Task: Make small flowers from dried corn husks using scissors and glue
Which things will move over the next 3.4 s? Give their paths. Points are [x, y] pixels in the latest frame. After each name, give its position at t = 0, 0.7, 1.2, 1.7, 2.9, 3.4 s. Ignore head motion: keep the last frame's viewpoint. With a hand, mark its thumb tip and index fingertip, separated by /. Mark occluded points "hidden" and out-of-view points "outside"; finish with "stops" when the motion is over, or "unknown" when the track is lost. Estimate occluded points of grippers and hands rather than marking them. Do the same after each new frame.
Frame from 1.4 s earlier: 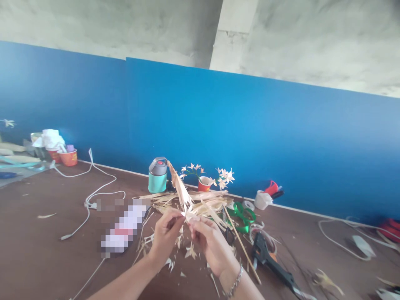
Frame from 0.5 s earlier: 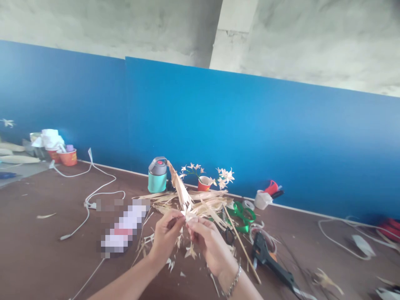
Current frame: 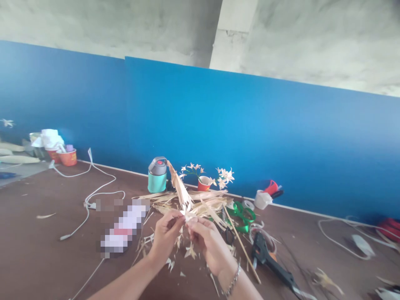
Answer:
small corn husk flower: [188, 216] [185, 213] [178, 202] [173, 196] [189, 215] [194, 225]
left hand: [184, 218]/[183, 223] [183, 216]/[182, 220] [180, 209]/[178, 211] [175, 204]/[174, 205] [187, 219]/[184, 223] [187, 223]/[188, 221]
right hand: [189, 223]/[191, 231] [190, 223]/[189, 229] [211, 228]/[208, 232] [227, 235]/[219, 231] [198, 217]/[196, 226] [201, 221]/[200, 227]

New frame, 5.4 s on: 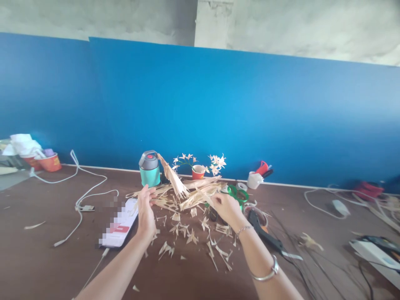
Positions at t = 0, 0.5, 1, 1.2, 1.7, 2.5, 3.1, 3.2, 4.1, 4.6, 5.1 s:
large pointed corn husk: [173, 178] [173, 178] [173, 178] [173, 178] [173, 178] [170, 175] [151, 200] [149, 200] [146, 200] stops
black-handled scissors: hidden hidden [213, 212] [213, 212] [213, 212] [213, 212] [213, 212] [218, 211] [219, 202] [220, 197] [220, 196]
right hand: [215, 199]/[214, 207] [217, 210]/[213, 212] [219, 206]/[214, 208] [218, 206]/[214, 204] [211, 204]/[205, 199] [194, 201]/[185, 195] [222, 210]/[215, 206] [225, 214]/[222, 211] unknown

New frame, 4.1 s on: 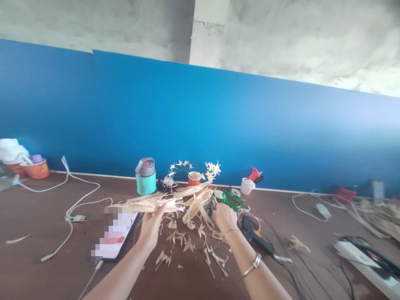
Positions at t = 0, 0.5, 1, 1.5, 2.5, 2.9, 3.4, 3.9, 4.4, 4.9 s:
large pointed corn husk: [150, 205] [149, 205] [151, 205] [151, 205] [163, 204] [171, 203] [159, 195] [160, 196] stops
black-handled scissors: [216, 207] [216, 202] [217, 201] [206, 206] [213, 202] [208, 198] [195, 207] [188, 208] stops
left hand: [167, 205]/[167, 206] [167, 205]/[168, 204] [168, 205]/[169, 204] [167, 205]/[167, 203] [178, 205]/[179, 201] [183, 202]/[183, 203] [171, 192]/[170, 190] [175, 194]/[173, 192] [173, 194]/[170, 192] [175, 197]/[175, 197]

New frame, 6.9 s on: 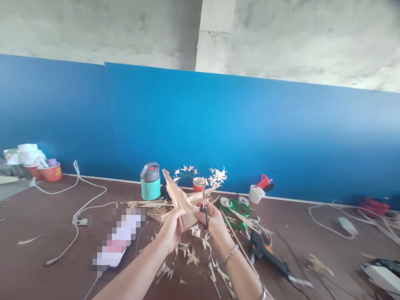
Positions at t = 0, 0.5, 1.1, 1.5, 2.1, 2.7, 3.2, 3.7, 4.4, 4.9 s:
large pointed corn husk: [179, 201] [177, 200] [170, 198] [181, 199] [182, 199] [178, 198] [162, 194] stops
black-handled scissors: [205, 208] [204, 209] [191, 217] [205, 208] [201, 213] [203, 211] [190, 220] stops
left hand: [190, 212]/[192, 209] [193, 207]/[191, 206] [188, 206]/[187, 208] [189, 212]/[189, 205] [191, 211]/[189, 210] [193, 210]/[191, 207] [177, 197]/[178, 200] [177, 197]/[176, 199] [175, 196]/[176, 198] [176, 194]/[177, 196]
right hand: [195, 214]/[198, 207] [196, 212]/[198, 204] [194, 225]/[189, 209] [196, 210]/[197, 206] [193, 216]/[196, 207] [197, 217]/[198, 205] [183, 224]/[184, 223] [181, 226]/[181, 227] [182, 227]/[185, 230] [183, 230]/[186, 231]

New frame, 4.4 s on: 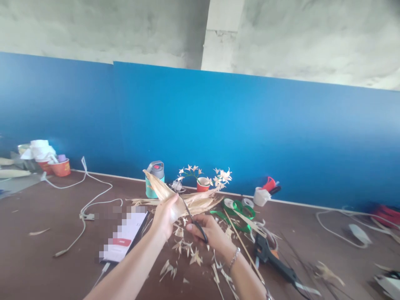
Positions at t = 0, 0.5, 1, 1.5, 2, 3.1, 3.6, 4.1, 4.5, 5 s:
black-handled scissors: [193, 221] [194, 220] [193, 221] [194, 222] [196, 225] stops
right hand: [186, 227]/[189, 230] [187, 230]/[190, 231] [186, 229]/[189, 232] [188, 232]/[191, 233] [190, 238]/[193, 235] [191, 244]/[194, 239] stops

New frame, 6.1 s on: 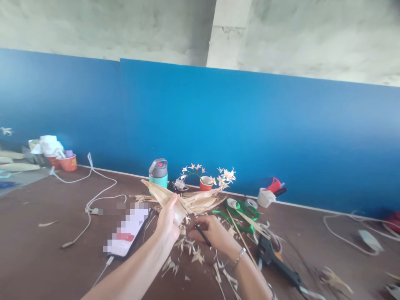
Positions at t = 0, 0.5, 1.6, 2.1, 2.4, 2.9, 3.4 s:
large pointed corn husk: [165, 198] [165, 200] [174, 202] [167, 195] [169, 196] [164, 194] [164, 196]
black-handled scissors: [197, 227] [196, 227] [206, 213] [207, 213] [204, 220] [198, 224] [198, 224]
left hand: [179, 195]/[179, 194] [179, 195]/[180, 195] [187, 198]/[189, 202] [182, 195]/[182, 196] [184, 197]/[183, 197] [181, 193]/[180, 194] [182, 194]/[181, 196]
right hand: [186, 238]/[189, 235] [186, 237]/[188, 234] [196, 218]/[199, 208] [199, 220]/[200, 211] [199, 228]/[198, 221] [194, 235]/[196, 236] [191, 233]/[194, 236]

